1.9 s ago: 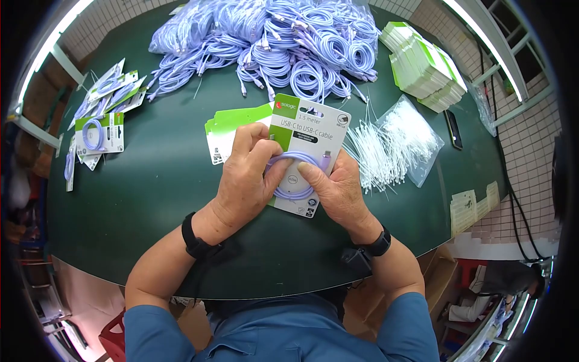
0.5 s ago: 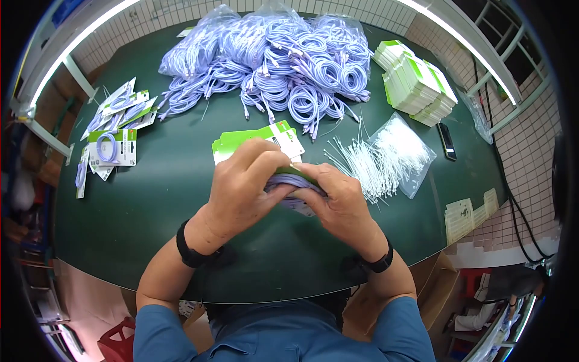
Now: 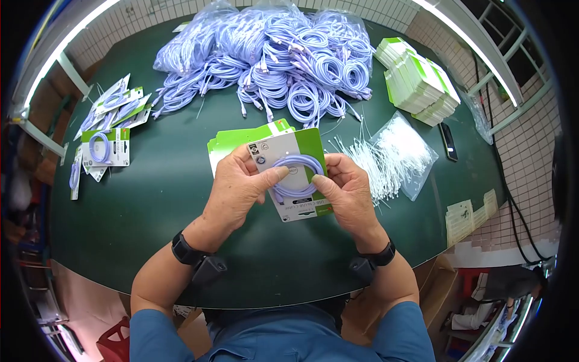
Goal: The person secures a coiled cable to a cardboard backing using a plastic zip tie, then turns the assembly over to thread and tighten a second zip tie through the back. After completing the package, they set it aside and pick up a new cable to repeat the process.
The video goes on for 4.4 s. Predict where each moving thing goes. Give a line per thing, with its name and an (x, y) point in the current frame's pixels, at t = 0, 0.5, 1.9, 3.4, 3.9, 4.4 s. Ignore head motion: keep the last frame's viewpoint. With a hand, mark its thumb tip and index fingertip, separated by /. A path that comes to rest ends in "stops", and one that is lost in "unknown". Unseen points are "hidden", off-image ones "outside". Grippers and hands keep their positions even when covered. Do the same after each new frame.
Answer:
green and white backing card: (291, 175) (261, 142) (269, 145) (275, 160) (279, 167) (299, 228)
coiled purple cable: (297, 176) (272, 149) hidden hidden hidden hidden
white zip tie: hidden (336, 163) (335, 160) (328, 193) (322, 207) (349, 217)
left hand: (281, 171)/(275, 154) (254, 145)/(256, 131) (286, 181)/(274, 153) (283, 190)/(276, 181) (291, 201)/(289, 191) (323, 237)/(322, 231)
right hand: (310, 179)/(308, 163) (343, 166)/(346, 161) (334, 162)/(329, 155) (320, 198)/(314, 193) (309, 202)/(306, 194) (330, 235)/(326, 222)

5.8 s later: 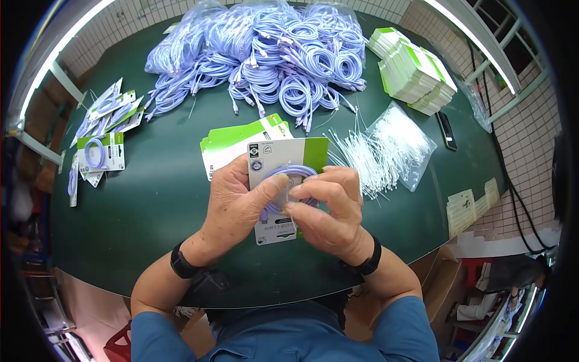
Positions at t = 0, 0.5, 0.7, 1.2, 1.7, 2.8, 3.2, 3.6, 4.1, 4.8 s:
green and white backing card: (286, 190) (283, 188) (284, 190) (291, 198) (293, 202) (291, 200) stops
coiled purple cable: (291, 189) (288, 187) (290, 188) (293, 196) (294, 200) (291, 200) (290, 198) (290, 198) (287, 201) (292, 200)
white zip tie: (291, 206) (297, 209) (297, 210) (302, 197) (296, 190) (299, 193) (297, 191) (298, 191) (296, 195) (302, 187)
left hand: (282, 178)/(286, 160) (278, 173)/(282, 157) (279, 175)/(283, 159) (285, 181)/(288, 161) (289, 184)/(290, 165) (288, 185)/(288, 168) (286, 184)/(288, 166) (289, 186)/(288, 169) stops
right hand: (292, 206)/(295, 206) (289, 217)/(303, 218) (287, 220)/(301, 220) (302, 200)/(314, 197) (306, 187)/(302, 182) (306, 187)/(305, 186) (303, 189)/(300, 188) (306, 185)/(303, 184) (305, 188)/(301, 188) (323, 173)/(322, 160)

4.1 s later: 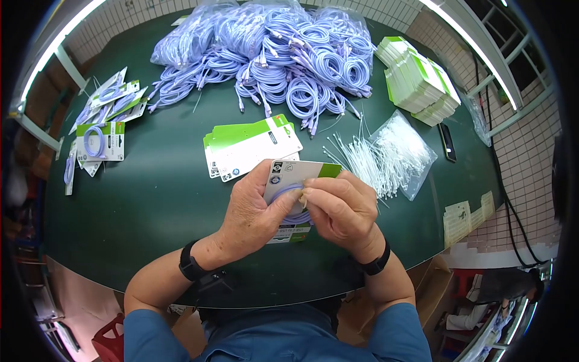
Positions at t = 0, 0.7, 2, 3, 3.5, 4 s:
green and white backing card: (297, 201) (295, 200) (298, 218) (301, 178) stops
coiled purple cable: (292, 204) (296, 202) (295, 223) (302, 171) (299, 172) (304, 171)
white zip tie: (303, 197) (308, 190) (309, 206) (305, 151) stops
left hand: (298, 192)/(296, 172) (297, 191)/(297, 170) (308, 217)/(303, 188) (291, 197)/(290, 172) (296, 201)/(301, 182) (292, 183)/(296, 167)
right hand: (312, 191)/(309, 191) (330, 178)/(330, 164) (312, 173)/(318, 174) (319, 166)/(312, 160) (314, 171)/(313, 160) (319, 167)/(336, 142)

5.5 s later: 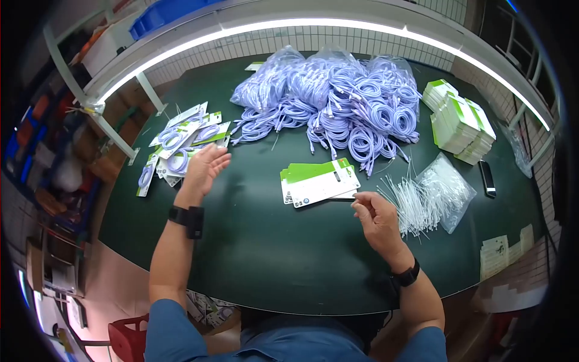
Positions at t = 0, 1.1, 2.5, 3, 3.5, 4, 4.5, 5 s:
coiled purple cable: hidden (315, 144) (358, 199) (346, 196) (348, 201) (346, 206) (342, 211) (343, 213)
left hand: (214, 142)/(219, 144) (314, 152)/(307, 150) (356, 211)/(359, 204) (325, 185)/(343, 188) (328, 185)/(341, 180) (346, 204)/(346, 180) (341, 201)/(342, 192) (345, 202)/(346, 201)
right hand: (359, 204)/(357, 197) (359, 206)/(351, 205) (353, 217)/(356, 201) (366, 200)/(354, 197) (369, 197)/(358, 187) (361, 200)/(354, 188) (351, 209)/(351, 191) (355, 206)/(347, 203)

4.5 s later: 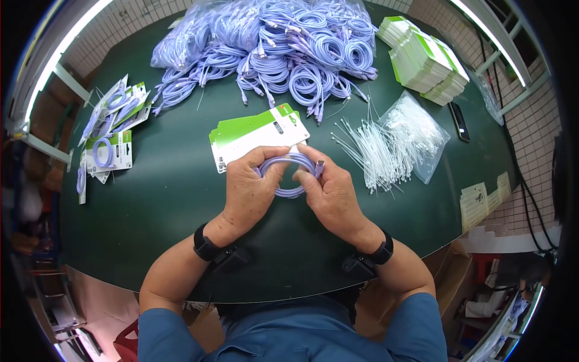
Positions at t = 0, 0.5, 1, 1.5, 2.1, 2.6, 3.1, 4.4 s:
coiled purple cable: (289, 175) (291, 177) (290, 178) (290, 182) (284, 184) (287, 187) (289, 199) (297, 153)
left hand: (286, 162)/(285, 149) (291, 163)/(293, 160) (289, 159)/(294, 156) (272, 147)/(292, 156) (272, 147)/(293, 166) (289, 184)/(295, 163) (281, 194)/(288, 178) (316, 192)/(327, 155)
right hand: (300, 171)/(297, 147) (305, 167)/(295, 162) (302, 166)/(294, 171) (301, 170)/(289, 172) (299, 173)/(296, 189) (298, 177)/(300, 193) (293, 194)/(300, 199) (314, 157)/(303, 157)

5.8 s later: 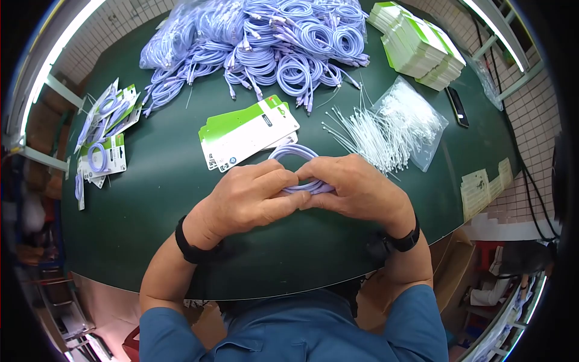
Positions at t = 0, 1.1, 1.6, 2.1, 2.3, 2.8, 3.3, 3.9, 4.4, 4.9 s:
coiled purple cable: (299, 169) (314, 129) (314, 126) (340, 102) (326, 110) (316, 119) (320, 119) (296, 138) (295, 137) (278, 173)
green and white backing card: hidden (253, 128) (249, 117) (253, 124) (251, 141) (257, 133) (255, 119) (273, 185) (263, 192) (266, 190)
left hand: (288, 203)/(303, 195) (252, 155)/(241, 115) (239, 137)/(237, 118) (230, 142)/(235, 131) (239, 163)/(240, 143) (245, 170)/(243, 108) (245, 159)/(240, 98) (259, 195)/(270, 183) (269, 199)/(280, 196) (264, 205)/(277, 189)
right hand: (307, 202)/(301, 178) (319, 156)/(318, 148) (318, 155)/(317, 145) (341, 129)/(346, 120) (330, 137)/(332, 127) (319, 148)/(321, 137) (323, 149)/(325, 137) (300, 169)/(300, 159) (294, 169)/(297, 159) (296, 204)/(290, 196)

